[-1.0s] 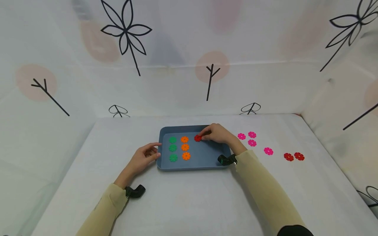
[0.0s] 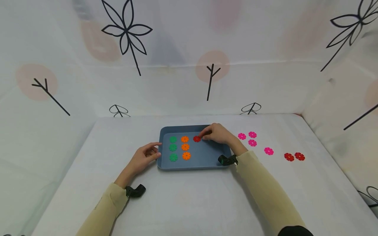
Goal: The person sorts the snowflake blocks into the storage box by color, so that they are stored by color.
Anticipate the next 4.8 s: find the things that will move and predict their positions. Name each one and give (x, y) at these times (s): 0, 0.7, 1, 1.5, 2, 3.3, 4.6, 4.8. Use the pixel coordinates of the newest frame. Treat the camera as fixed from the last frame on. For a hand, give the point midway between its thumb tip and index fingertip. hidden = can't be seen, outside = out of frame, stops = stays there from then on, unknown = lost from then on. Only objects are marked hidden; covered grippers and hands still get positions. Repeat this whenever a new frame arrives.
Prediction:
right hand: (206, 137) (219, 127) (243, 126) (295, 141) (310, 151) (305, 154) (310, 154) (309, 154)

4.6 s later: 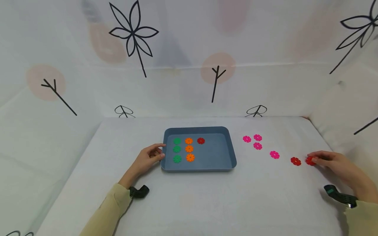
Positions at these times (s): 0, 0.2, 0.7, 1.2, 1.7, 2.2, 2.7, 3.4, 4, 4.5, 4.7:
red snowflake block: (311, 161) (310, 160) (308, 154) (288, 145) (261, 138) (234, 137) (218, 138) (206, 142) (206, 148) stops
right hand: (318, 158) (317, 158) (315, 150) (295, 142) (267, 136) (241, 135) (224, 137) (212, 139) (212, 145) stops

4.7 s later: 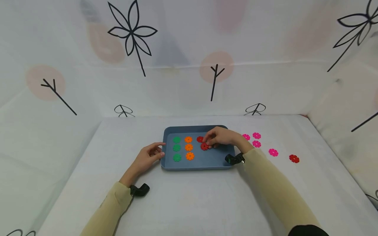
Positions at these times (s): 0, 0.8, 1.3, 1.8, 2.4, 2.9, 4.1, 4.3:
right hand: (211, 143) (210, 143) (211, 138) (238, 126) (287, 138) (296, 150) stops

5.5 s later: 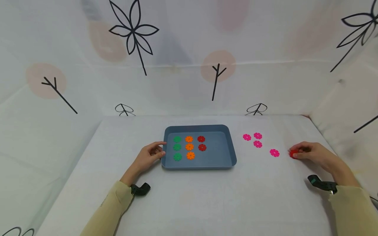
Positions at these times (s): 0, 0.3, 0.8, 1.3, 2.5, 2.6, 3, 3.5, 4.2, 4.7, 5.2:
red snowflake block: (294, 153) (294, 153) (292, 149) (275, 142) (220, 138) (217, 139) (208, 145) (208, 153) (205, 155) stops
right hand: (298, 153) (299, 150) (298, 145) (282, 141) (227, 137) (223, 138) (215, 143) (215, 150) (212, 153) stops

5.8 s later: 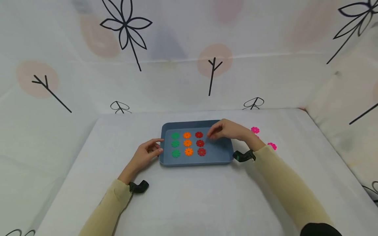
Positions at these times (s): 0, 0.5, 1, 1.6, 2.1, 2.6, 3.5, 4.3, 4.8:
pink snowflake block: (255, 130) (255, 130) (255, 130) (255, 130) (256, 129) (258, 129) (259, 128) (252, 123) (241, 119)
right hand: (216, 137) (245, 123) (265, 127) (261, 130) (262, 130) (263, 129) (267, 124) (260, 121) (250, 118)

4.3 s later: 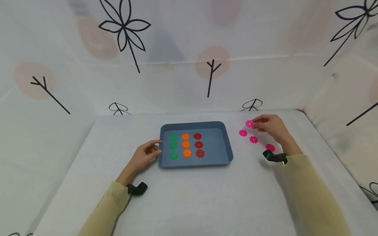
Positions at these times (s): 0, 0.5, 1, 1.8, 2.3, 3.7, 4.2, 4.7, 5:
pink snowflake block: (250, 124) (239, 121) (223, 122) (208, 127) (208, 129) (207, 130) stops
right hand: (259, 122) (248, 119) (230, 121) (215, 125) (215, 127) (214, 127) (214, 127) (217, 126) (231, 122)

